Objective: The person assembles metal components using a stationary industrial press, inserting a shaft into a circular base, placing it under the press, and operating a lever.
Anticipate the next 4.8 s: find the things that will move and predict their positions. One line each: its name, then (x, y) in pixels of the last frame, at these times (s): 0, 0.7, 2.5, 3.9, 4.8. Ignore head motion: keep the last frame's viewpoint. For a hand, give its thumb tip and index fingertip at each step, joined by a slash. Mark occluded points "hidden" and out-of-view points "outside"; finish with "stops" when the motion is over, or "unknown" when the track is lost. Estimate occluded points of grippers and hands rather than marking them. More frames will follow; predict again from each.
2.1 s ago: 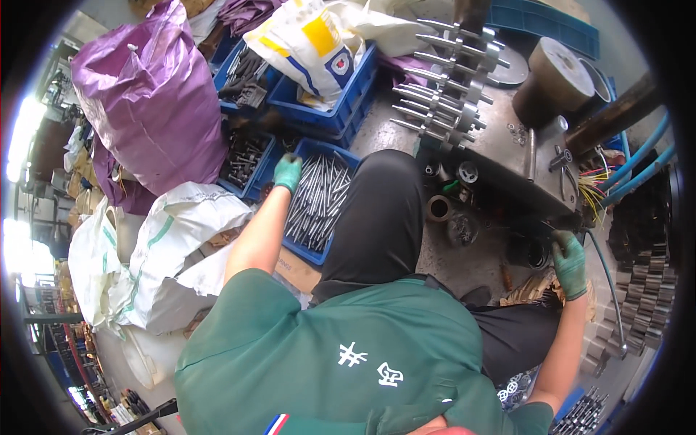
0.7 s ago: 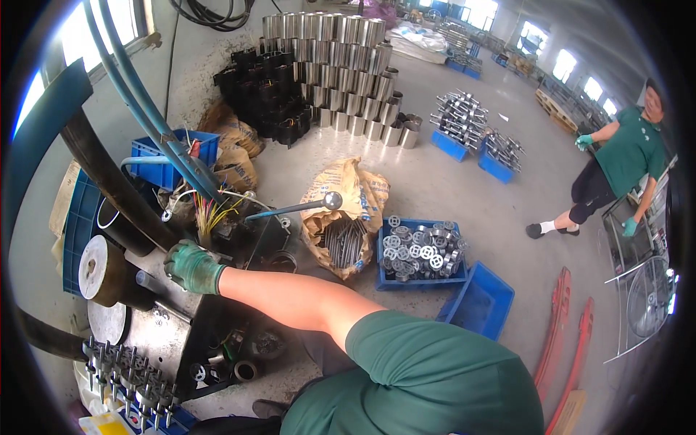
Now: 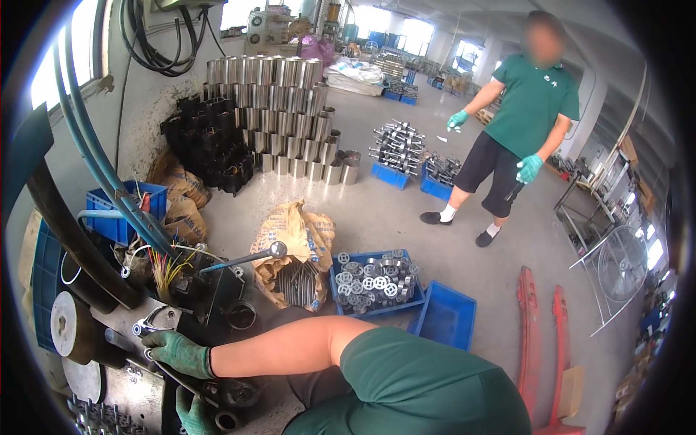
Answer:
slim steel shaft: (183, 383) (178, 393) (169, 324) (187, 341) (194, 343)
round slotted metal base: hidden hidden hidden (234, 386) (89, 346)
left hand: (186, 386)/(177, 373) (315, 259)/(306, 240) (183, 411)/(182, 408) (214, 329)/(199, 309) (67, 339)/(49, 326)
right hand: (150, 357)/(142, 348) (146, 376)/(146, 379) (172, 312)/(161, 301) (197, 353)/(200, 346) (199, 354)/(199, 343)

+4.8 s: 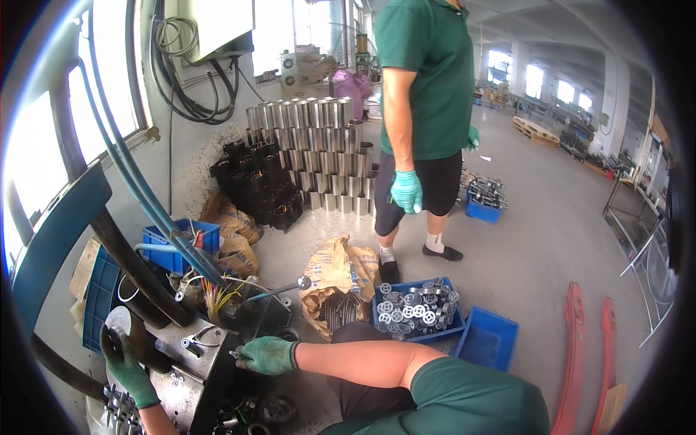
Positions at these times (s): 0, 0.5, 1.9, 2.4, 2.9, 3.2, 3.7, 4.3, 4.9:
blue press lever with ball knob: (275, 290) (275, 290) (266, 298) (265, 285) (250, 257) (252, 256) (263, 283) (276, 301) (283, 310)
steel sleeve tube: (187, 374) (187, 374) (187, 374) (184, 371) (77, 343) (60, 298) (71, 268) (78, 268) (78, 265)
slim steel shaft: (238, 356) (245, 349) (240, 384) (233, 385) (115, 336) (100, 314) (96, 302) (105, 302) (102, 299)
round slotted metal base: (141, 348) (91, 312) (114, 325) stops
left hand: (121, 338)/(105, 327) (98, 309)/(89, 307) (247, 384)/(249, 380) (236, 387)/(231, 382) (115, 334)/(96, 325) (98, 308)/(86, 302) (105, 303)/(94, 296) (110, 300)/(112, 300) (108, 300)/(109, 301)
right hand: (240, 364)/(242, 357) (242, 360)/(241, 352) (281, 288)/(273, 277) (260, 250)/(254, 241) (222, 197)/(213, 178) (223, 201)/(218, 182) (256, 250)/(250, 235) (314, 313)/(303, 309) (324, 329)/(328, 325)

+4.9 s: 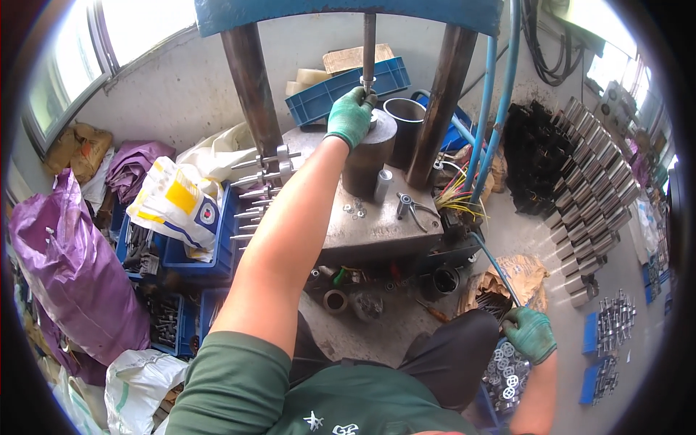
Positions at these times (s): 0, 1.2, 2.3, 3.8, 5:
blue press lever with ball knob: (498, 272) (527, 219) (501, 267) (511, 256) (526, 221)
steel sleeve tube: (370, 46) (371, 51) (365, 56) (362, 65) (371, 214)
slim steel shaft: (368, 90) (367, 96) (366, 99) hidden (387, 274)
round slotted metal base: (372, 122) (372, 122) (372, 122) (369, 116) (390, 276)
left hand: (375, 97)/(372, 98) (377, 98)/(376, 97) (369, 90)/(368, 90) (368, 94)/(366, 91) (379, 240)/(391, 253)
right hand: (507, 323)/(509, 323) (572, 167)/(574, 157) (518, 318)/(514, 310) (538, 273)/(538, 261) (556, 170)/(559, 172)

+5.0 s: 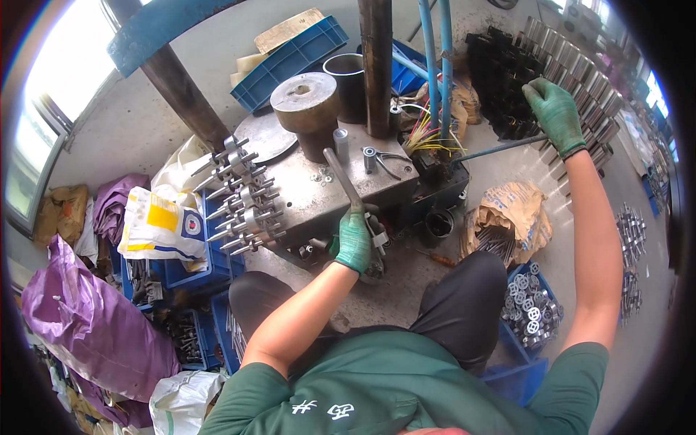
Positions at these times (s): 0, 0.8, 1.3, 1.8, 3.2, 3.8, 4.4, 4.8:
blue press lever with ball knob: (506, 146) hidden hidden hidden (507, 186) stops
left hand: (355, 199)/(373, 210) (425, 203)/(430, 206) (533, 325)/(543, 319) (477, 271)/(478, 265) (192, 233)/(199, 220) (248, 339)/(244, 338) (250, 323)/(253, 323) (189, 275)/(185, 243)
right hand: (525, 87)/(529, 89) (525, 147)/(526, 151) (535, 345)/(523, 338) (485, 322)/(474, 325) (377, 251)/(367, 237) (445, 218)/(435, 213) (425, 192)/(421, 185) (389, 160)/(387, 143)

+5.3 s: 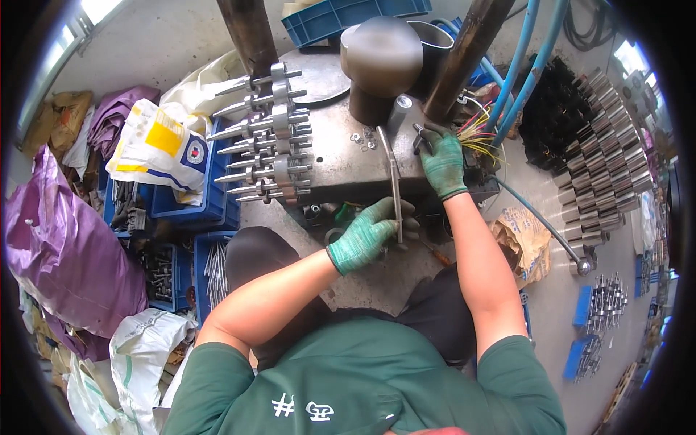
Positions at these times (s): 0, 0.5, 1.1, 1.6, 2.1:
slim steel shaft: (397, 202) (413, 194) (417, 196) (395, 195) (522, 279)
left hand: (402, 221)/(412, 205) (412, 231)/(411, 218) (409, 231)/(408, 216) (391, 216)/(393, 199) (388, 246)/(396, 232)
right hand: (424, 145)/(424, 131) (424, 165)/(416, 152) (434, 167)/(416, 159) (403, 194)/(398, 183) (520, 288)/(521, 283)

